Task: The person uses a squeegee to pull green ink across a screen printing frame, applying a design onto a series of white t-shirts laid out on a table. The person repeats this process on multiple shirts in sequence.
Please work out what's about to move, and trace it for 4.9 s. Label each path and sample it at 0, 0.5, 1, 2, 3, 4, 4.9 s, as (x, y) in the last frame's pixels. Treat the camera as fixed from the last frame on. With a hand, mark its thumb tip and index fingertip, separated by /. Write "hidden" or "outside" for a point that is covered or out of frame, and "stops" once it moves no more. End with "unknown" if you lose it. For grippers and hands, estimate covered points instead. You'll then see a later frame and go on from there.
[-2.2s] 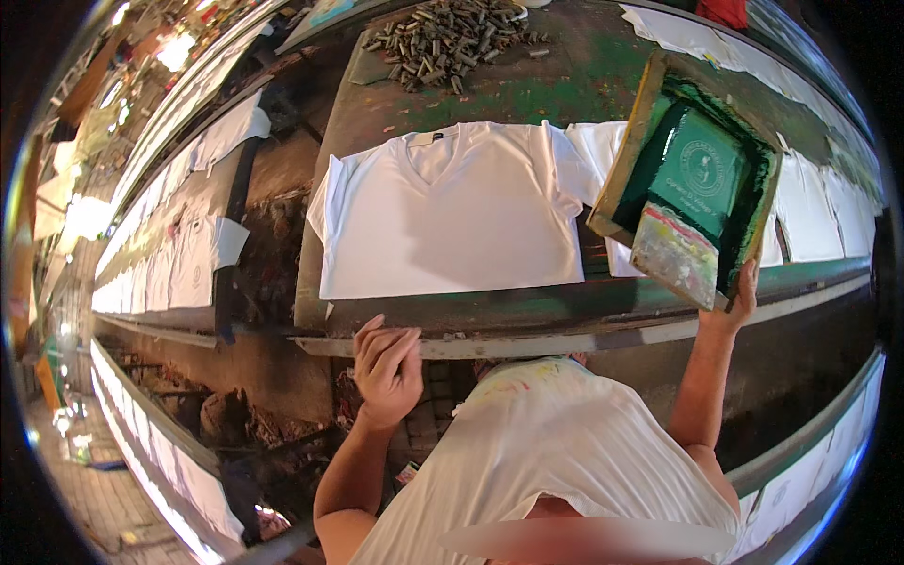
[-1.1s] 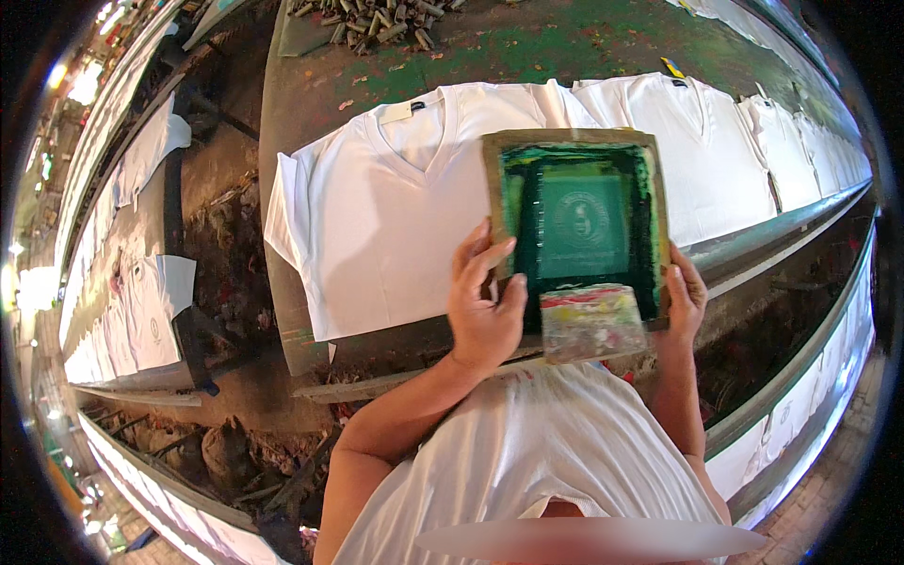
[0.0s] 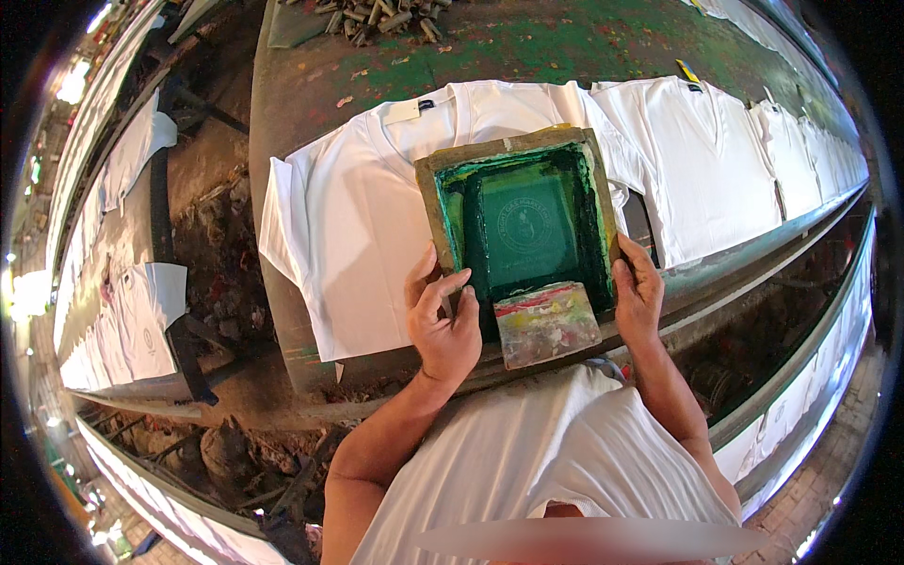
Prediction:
paint-stained squeegee: (547, 325) (546, 321) (536, 321) (539, 302) (541, 316) (531, 265) (540, 316)
left hand: (464, 291)/(466, 274) (465, 288)/(465, 271) (454, 287)/(449, 271) (437, 284)/(443, 251) (433, 287)/(445, 253) (435, 272)/(434, 250) (448, 281)/(434, 247)
right hand: (616, 263)/(615, 236) (611, 259)/(611, 233) (603, 258)/(605, 235) (574, 305)/(550, 288) (564, 329)/(539, 306) (571, 254)/(538, 247) (560, 335)/(535, 313)

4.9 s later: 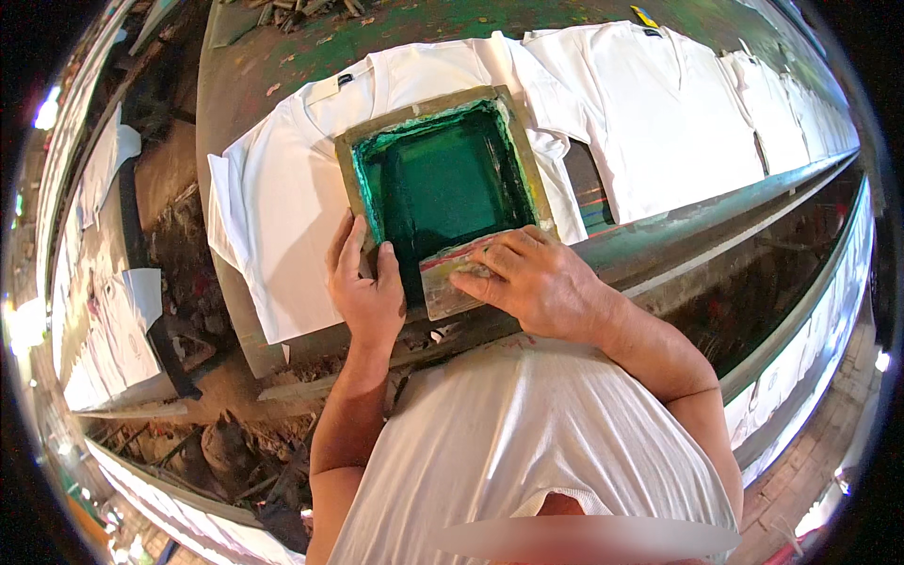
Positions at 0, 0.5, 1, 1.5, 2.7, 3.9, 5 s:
wooden screen printing frame with green ink: (444, 195) (442, 194) (484, 175) (722, 154) (709, 144) stops
paint-stained squeegee: (469, 277) (475, 283) (515, 287) (729, 228) (726, 203) (741, 194) (715, 122)
left hand: (380, 247)/(361, 215) (375, 253)/(375, 229) (391, 256)/(379, 234) (684, 190)/(684, 167) (680, 173)/(686, 159) (674, 134)/(683, 85) (663, 127)/(669, 75)
right hand: (493, 297)/(463, 274) (558, 241)/(568, 186) (600, 199)/(579, 165) (757, 191)/(748, 170) (744, 169)/(737, 154) (754, 220)/(750, 198) (730, 134)/(717, 119)

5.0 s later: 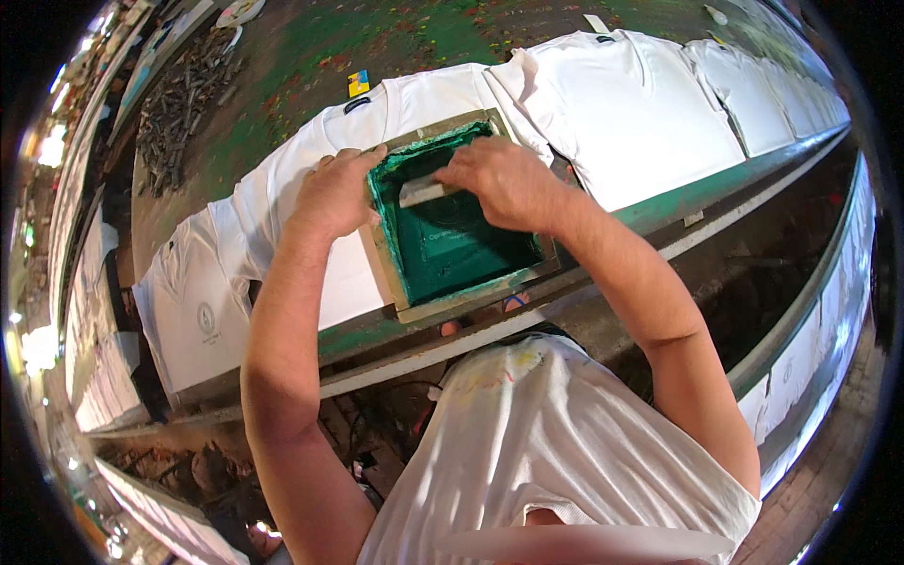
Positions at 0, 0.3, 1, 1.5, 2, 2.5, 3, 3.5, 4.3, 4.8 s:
wooden screen printing frame with green ink: (452, 215) (446, 209) (450, 216) (456, 218) (445, 212) (448, 208) (444, 209) (513, 174) (700, 146) (676, 134)
paint-stained squeegee: (438, 186) (468, 258) (457, 233) (433, 157) (461, 263) (474, 280) (479, 290) (544, 272) (723, 197) (704, 186)
left hand: (370, 221)/(381, 151) (367, 221)/(376, 152) (369, 220)/(379, 155) (370, 223)/(380, 154) (370, 220)/(372, 150) (397, 254)/(375, 223) (389, 269)/(390, 251) (437, 250)/(428, 225) (679, 170)/(683, 153) (655, 167)/(661, 152)
right hand: (477, 189)/(446, 178) (492, 269)/(468, 255) (494, 237)/(458, 222) (472, 156)/(440, 149) (499, 271)/(466, 254) (512, 292)/(502, 263) (540, 232)/(538, 194) (597, 209)/(593, 166) (744, 165)/(737, 152) (719, 158)/(715, 136)

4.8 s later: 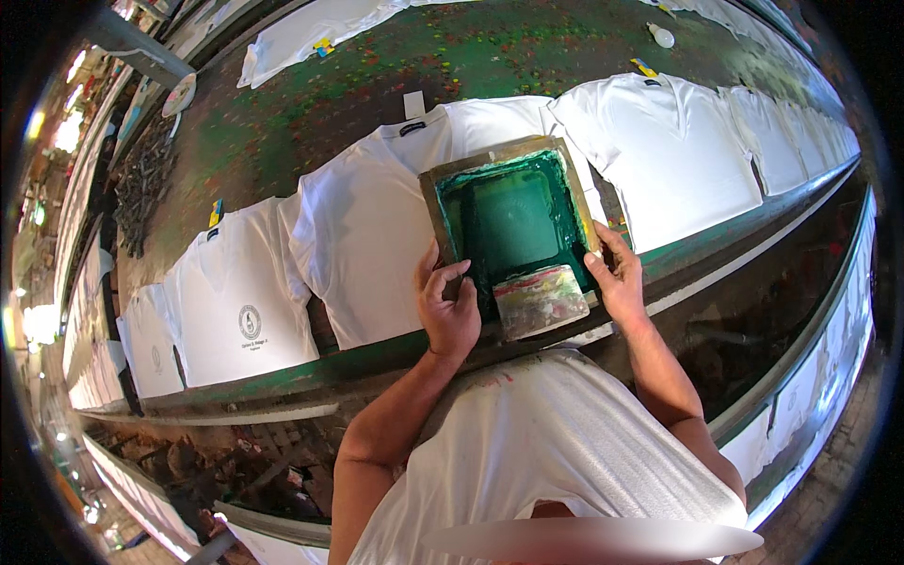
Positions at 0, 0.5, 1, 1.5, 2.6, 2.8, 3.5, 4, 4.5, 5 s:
wooden screen printing frame with green ink: (513, 232) (510, 232) (509, 231) (511, 232) (512, 233) (516, 235) (509, 233) (490, 232) (487, 235) (497, 234)
paint-stained squeegee: (540, 301) (537, 305) (534, 304) (529, 302) (528, 277) (533, 278) (510, 228) (553, 298) (709, 288) (526, 285)
left hand: (464, 281)/(468, 265) (462, 282)/(460, 269) (459, 282)/(458, 273) (455, 278)/(454, 278) (440, 232)/(460, 167) (442, 231)/(465, 170) (432, 222)/(455, 169) (406, 231)/(436, 171) (402, 234)/(434, 167) (408, 221)/(450, 169)
right hand: (586, 256)/(591, 222) (594, 252)/(592, 226) (594, 252)/(589, 224) (590, 253)/(587, 223) (565, 292)/(541, 272) (573, 283)/(546, 265) (541, 237)/(510, 225) (570, 340)/(547, 323) (729, 360)/(730, 346) (555, 288)/(532, 273)

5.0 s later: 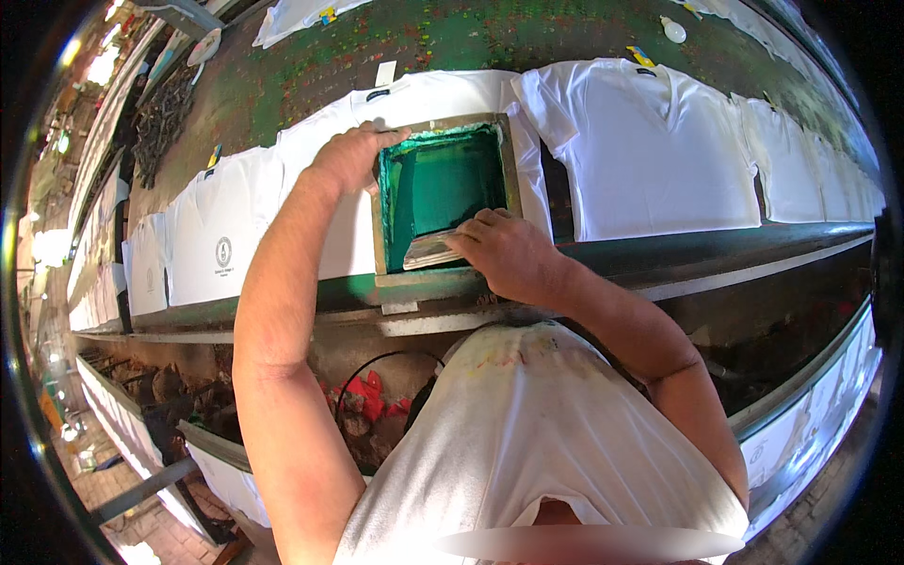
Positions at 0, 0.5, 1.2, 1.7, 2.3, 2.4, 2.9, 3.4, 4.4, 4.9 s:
wooden screen printing frame with green ink: (446, 201) (449, 204) (451, 208) (449, 205) (448, 196) (448, 197) (446, 193) (639, 178) (698, 177) (696, 178)
paint-stained squeegee: (441, 249) (434, 174) (439, 154) (445, 248) (451, 263) (452, 262) (462, 274) (659, 257) (719, 236) (714, 235)
left hand: (363, 179)/(408, 134) (369, 187)/(409, 135) (373, 193)/(408, 136) (375, 189)/(402, 133) (389, 222)/(386, 195) (389, 224)/(391, 198) (384, 234)/(385, 215) (581, 216)/(582, 194) (668, 208)/(677, 192) (660, 207)/(667, 194)
right hand: (475, 258)/(453, 239) (471, 184)/(446, 165) (477, 164)/(447, 148) (469, 268)/(445, 241) (486, 276)/(476, 243) (510, 253)/(505, 218) (525, 234)/(535, 201) (694, 224)/(691, 199) (734, 217)/(736, 193) (734, 215)/(734, 193)

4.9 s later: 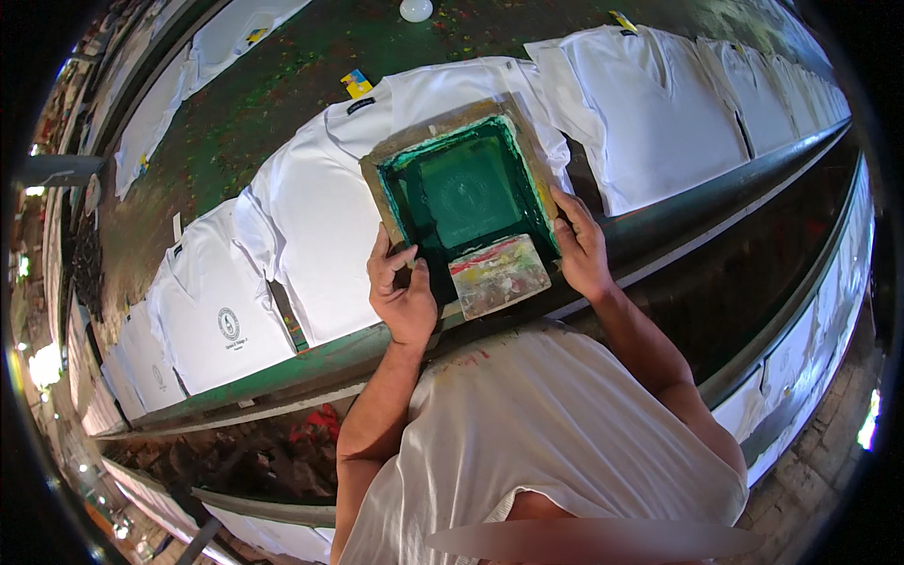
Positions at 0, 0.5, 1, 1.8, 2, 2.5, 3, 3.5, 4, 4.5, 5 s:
paint-stained squeegee: (499, 275) (496, 276) (490, 277) (452, 173) (468, 229) (486, 271) (454, 158) (492, 268) (444, 160) (482, 251) (494, 280)
left hand: (419, 263)/(415, 250) (415, 262)/(411, 255) (415, 259)/(411, 251) (395, 262)/(397, 231) (388, 260)/(394, 233) (393, 255)/(397, 226) (396, 249)/(399, 225) (388, 258)/(392, 229) (394, 253)/(391, 231) (405, 251)/(392, 228) (414, 255)/(400, 225)
right hand: (558, 220)/(552, 190) (555, 221)/(549, 191) (520, 295)/(499, 271) (486, 171)/(448, 158) (500, 235)/(463, 219) (516, 280)/(488, 263) (488, 159)/(458, 147) (516, 273)/(485, 259) (484, 161)/(441, 152) (519, 258)/(481, 248) (525, 290)/(503, 262)

